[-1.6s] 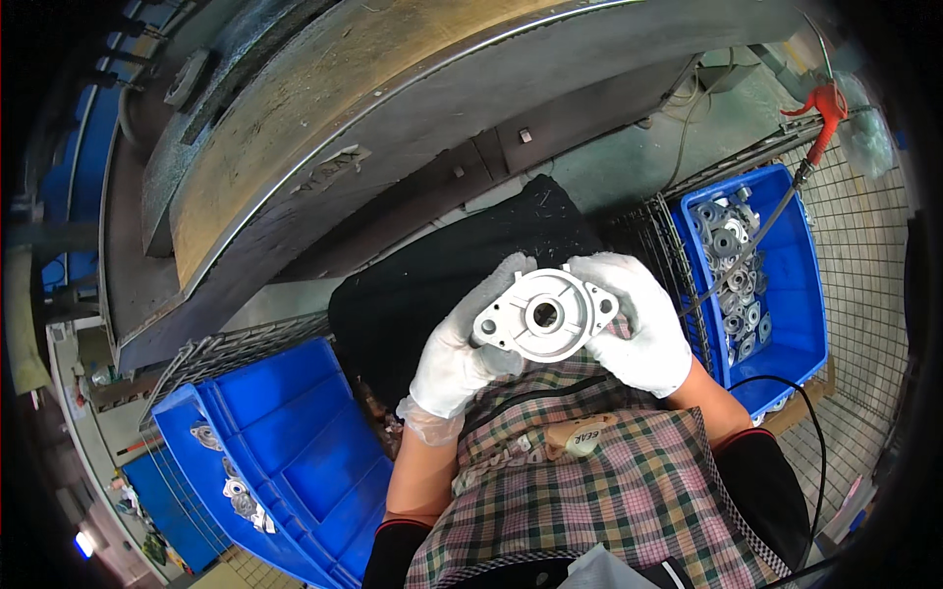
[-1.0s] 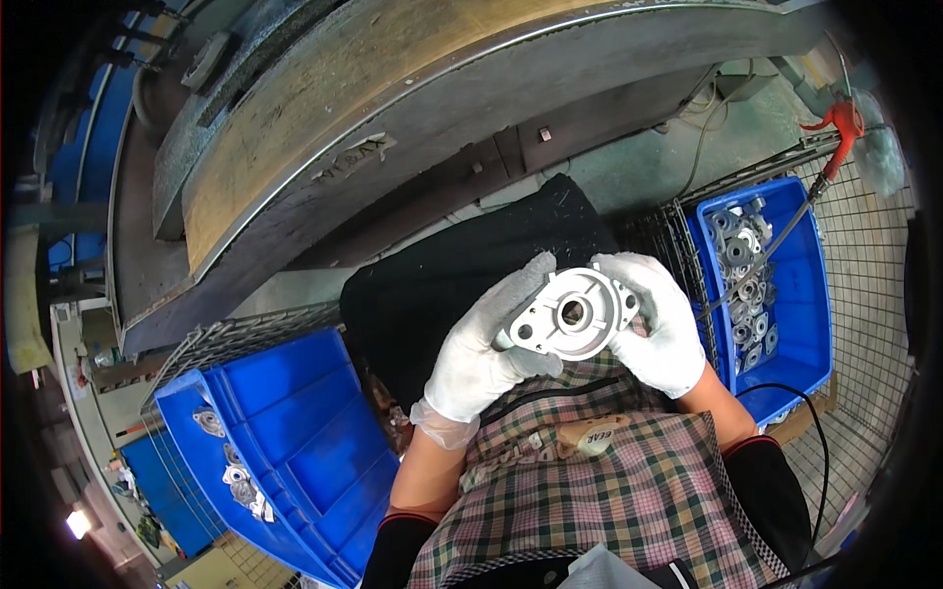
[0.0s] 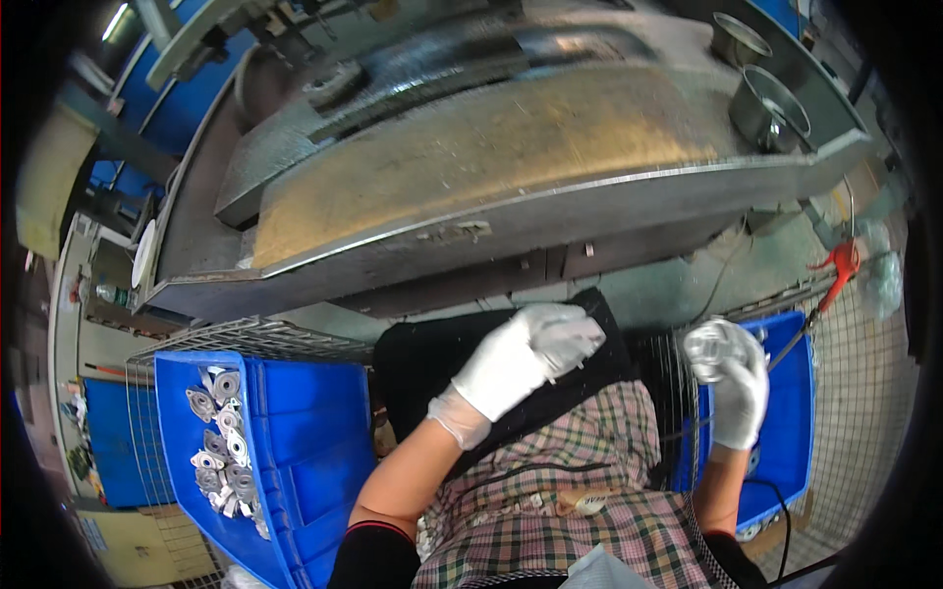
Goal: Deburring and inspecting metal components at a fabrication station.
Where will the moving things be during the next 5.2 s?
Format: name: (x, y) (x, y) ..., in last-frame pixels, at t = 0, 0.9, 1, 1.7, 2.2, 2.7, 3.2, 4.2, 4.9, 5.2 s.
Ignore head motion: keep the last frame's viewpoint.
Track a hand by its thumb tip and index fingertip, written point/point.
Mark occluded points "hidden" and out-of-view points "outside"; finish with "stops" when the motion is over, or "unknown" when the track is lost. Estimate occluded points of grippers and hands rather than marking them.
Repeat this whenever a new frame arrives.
silver metal flange casting: (715, 352) (744, 393) (738, 398) hidden hidden hidden hidden hidden hidden hidden
silver metal flange casting: (334, 81) (335, 81) (340, 78) (370, 160) (366, 159) (383, 142) (420, 304) (463, 323) stops
red air blow gun: (843, 264) (843, 264) (843, 264) (843, 264) (843, 264) (841, 260) (850, 252) hidden (477, 327) (474, 326)
left hand: (584, 355)/(579, 321) (334, 90)/(321, 86) (337, 86)/(321, 84) (373, 177)/(365, 148) (373, 176)/(334, 138) (397, 137)/(354, 123) (397, 303)/(405, 261) (438, 312)/(451, 303) (479, 327)/(467, 309) (479, 329)/(467, 311)
right hand: (731, 361)/(731, 325) (765, 379)/(767, 378) (760, 389)/(761, 390) (832, 321)/(837, 312) (826, 296)/(834, 289) (828, 280)/(839, 271) (827, 270)/(823, 251) unknown

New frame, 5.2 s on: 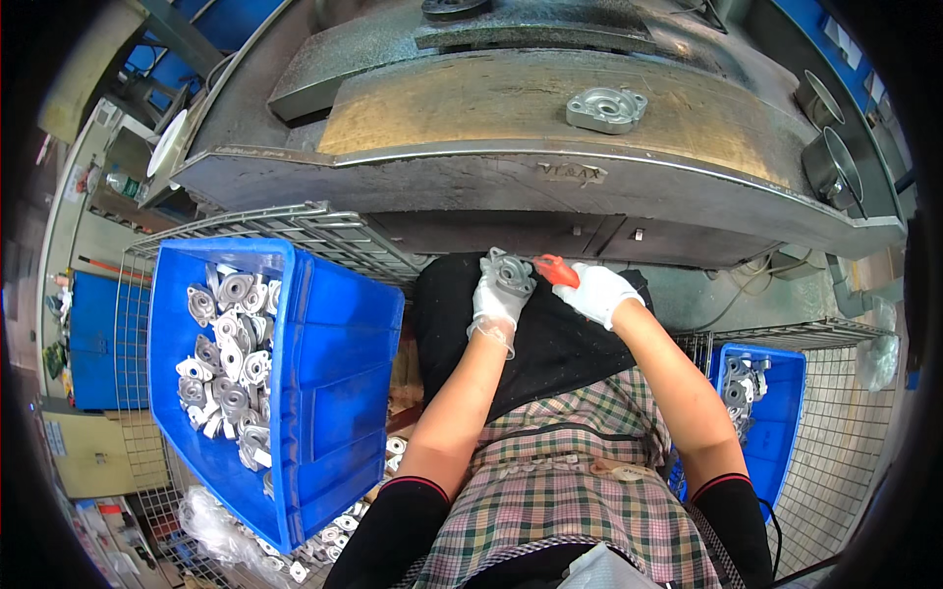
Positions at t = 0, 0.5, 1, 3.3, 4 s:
silver metal flange casting: (508, 272) (550, 309) (577, 334) (560, 318) (561, 321)
red air blow gun: (556, 271) (620, 303) (647, 329) stops
left hand: (522, 282)/(514, 262) (508, 287)/(551, 259) (529, 310)/(574, 280) (507, 299)/(550, 260) (499, 297)/(554, 267)
right hand: (556, 291)/(571, 284) (613, 330)/(624, 308) (628, 356)/(638, 324) (612, 362)/(623, 328) (613, 364)/(621, 331)

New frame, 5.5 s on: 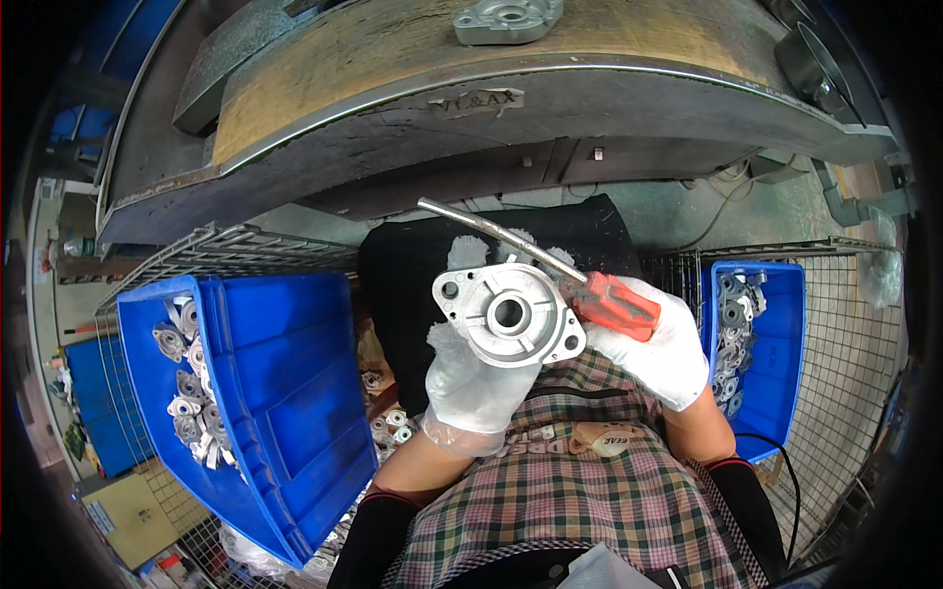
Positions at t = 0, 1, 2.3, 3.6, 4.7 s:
silver metal flange casting: (508, 314) (504, 301) (505, 292) (509, 310) (514, 311)
red air blow gun: (611, 303) (608, 311) (602, 299) (607, 283) (608, 280)
left hand: (428, 336)/(471, 229) (418, 295)/(476, 222) (423, 289)/(486, 226) (456, 335)/(462, 250) (493, 357)/(474, 256)
right hand: (583, 335)/(585, 286) (576, 345)/(580, 297) (572, 329)/(578, 285) (581, 319)/(579, 278) (583, 312)/(582, 272)

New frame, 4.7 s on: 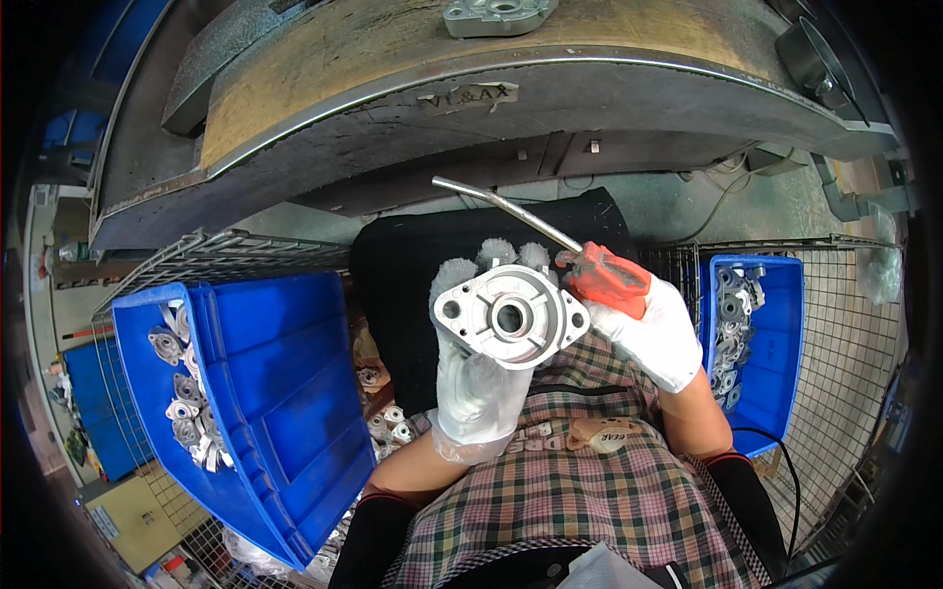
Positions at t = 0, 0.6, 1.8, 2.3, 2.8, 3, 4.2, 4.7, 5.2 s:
silver metal flange casting: (510, 317) (508, 313) (489, 292) (419, 267) (414, 254) (417, 252) (325, 75) (306, 75) (306, 75)
red air blow gun: (607, 280) (601, 277) (610, 287) (627, 308) (571, 301) (543, 292) (590, 256) (578, 230) (568, 239)
left hand: (488, 366)/(467, 258) (485, 357)/(462, 253) (412, 287)/(469, 222) (349, 270)/(394, 216) (368, 252)/(392, 233) (370, 250)/(395, 230) (285, 87)/(248, 72) (208, 471)/(187, 438) (253, 465)/(231, 442)
right hand: (581, 313)/(580, 270) (578, 311)/(578, 270) (585, 320)/(583, 279) (608, 332)/(609, 303) (569, 324)/(588, 300) (544, 314)/(568, 293) (580, 282)/(574, 246) (574, 254)/(563, 224) (564, 261)/(554, 230)

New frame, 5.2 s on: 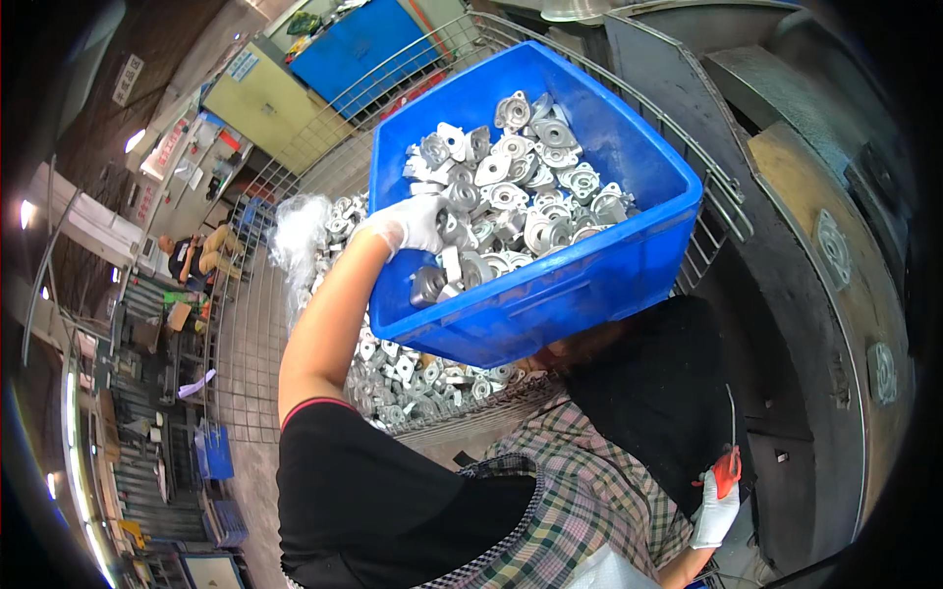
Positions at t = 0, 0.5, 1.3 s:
red air blow gun: (726, 470) (733, 474) (750, 515)
silver metal flange casting: (451, 227) (666, 356) (725, 471)
left hand: (448, 244)/(460, 212) (637, 382)/(697, 311) (694, 486)/(763, 447)
right hand: (710, 473)/(730, 455) (715, 474)/(733, 461) (732, 506)/(751, 490)

